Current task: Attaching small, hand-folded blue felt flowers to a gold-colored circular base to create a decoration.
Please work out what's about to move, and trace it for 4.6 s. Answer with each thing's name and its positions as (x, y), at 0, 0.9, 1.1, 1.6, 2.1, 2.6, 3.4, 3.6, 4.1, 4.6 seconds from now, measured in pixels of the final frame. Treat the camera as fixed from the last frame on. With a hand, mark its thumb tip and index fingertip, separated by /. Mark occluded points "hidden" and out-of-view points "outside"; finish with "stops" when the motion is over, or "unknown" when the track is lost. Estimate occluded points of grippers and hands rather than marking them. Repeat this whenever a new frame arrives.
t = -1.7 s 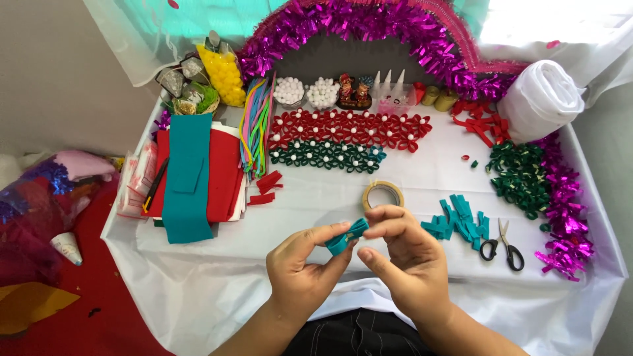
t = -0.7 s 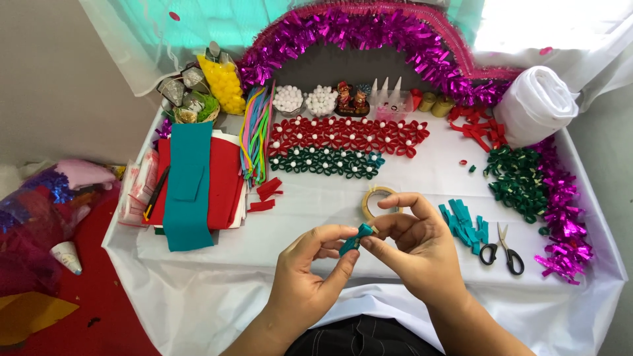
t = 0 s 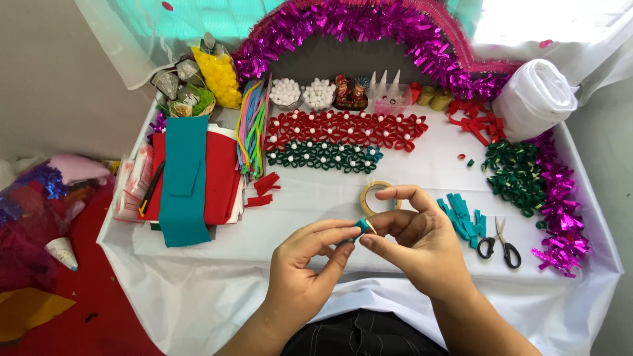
folded teal felt flower: (356, 231) (353, 233) (357, 234) (360, 236) (366, 244) (356, 247) (357, 250) (360, 252) (359, 262) (359, 260)
left hand: (352, 245)/(359, 231) (350, 248)/(359, 231) (354, 248)/(363, 234) (357, 253)/(367, 235) (368, 265)/(371, 234) (363, 255)/(358, 233) (360, 257)/(361, 239) (361, 258)/(362, 241) (362, 269)/(357, 248) (363, 263)/(358, 250)
right hand: (365, 238)/(378, 200) (374, 251)/(378, 240) (374, 249)/(374, 252) (384, 248)/(432, 251) (382, 243)/(443, 214) (373, 258)/(443, 245) (363, 254)/(370, 250) (364, 251)/(400, 262) (362, 272)/(394, 228) (368, 259)/(397, 242)

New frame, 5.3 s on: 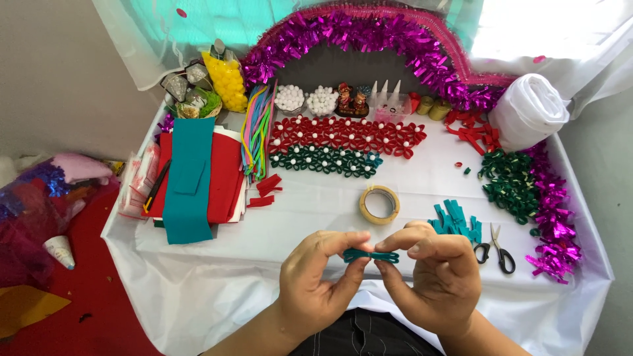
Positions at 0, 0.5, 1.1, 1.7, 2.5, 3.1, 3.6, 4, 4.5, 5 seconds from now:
folded teal felt flower: (371, 256) (372, 252) (380, 286) (385, 294) (378, 299) (383, 289) (374, 273) (368, 255) (368, 246) (372, 241)
left hand: (364, 257)/(365, 236) (370, 256)/(364, 241) (382, 288)/(383, 289) (385, 303)/(392, 306) (378, 300)/(370, 286) (381, 300)/(363, 261) (371, 278)/(364, 250) (366, 257)/(367, 241) (370, 250)/(358, 226) (350, 241)/(359, 227)
right hand: (382, 263)/(416, 256) (385, 270)/(419, 247) (393, 288)/(426, 264) (399, 291)/(427, 266) (393, 310)/(437, 296) (392, 296)/(428, 283) (380, 275)/(403, 262) (375, 260)/(389, 241) (373, 252)/(386, 239) (377, 252)/(391, 241)

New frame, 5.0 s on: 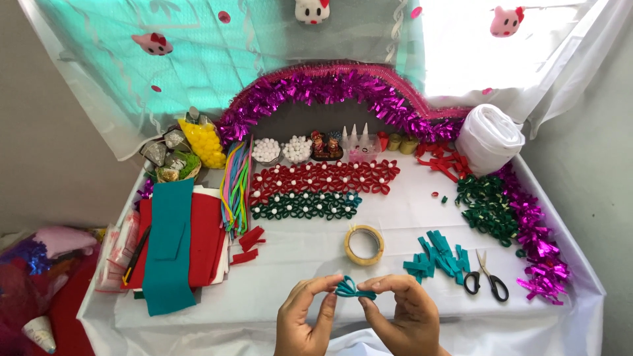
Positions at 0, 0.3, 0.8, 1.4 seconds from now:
folded teal felt flower: (355, 291) (357, 299) (356, 309) (357, 301)
left hand: (332, 294)/(340, 278) (331, 300)/(339, 286) (333, 310)/(339, 294) (344, 302)/(342, 287)
right hand: (362, 301)/(375, 288) (364, 309)/(374, 300) (365, 316)/(372, 312) (366, 310)/(376, 304)

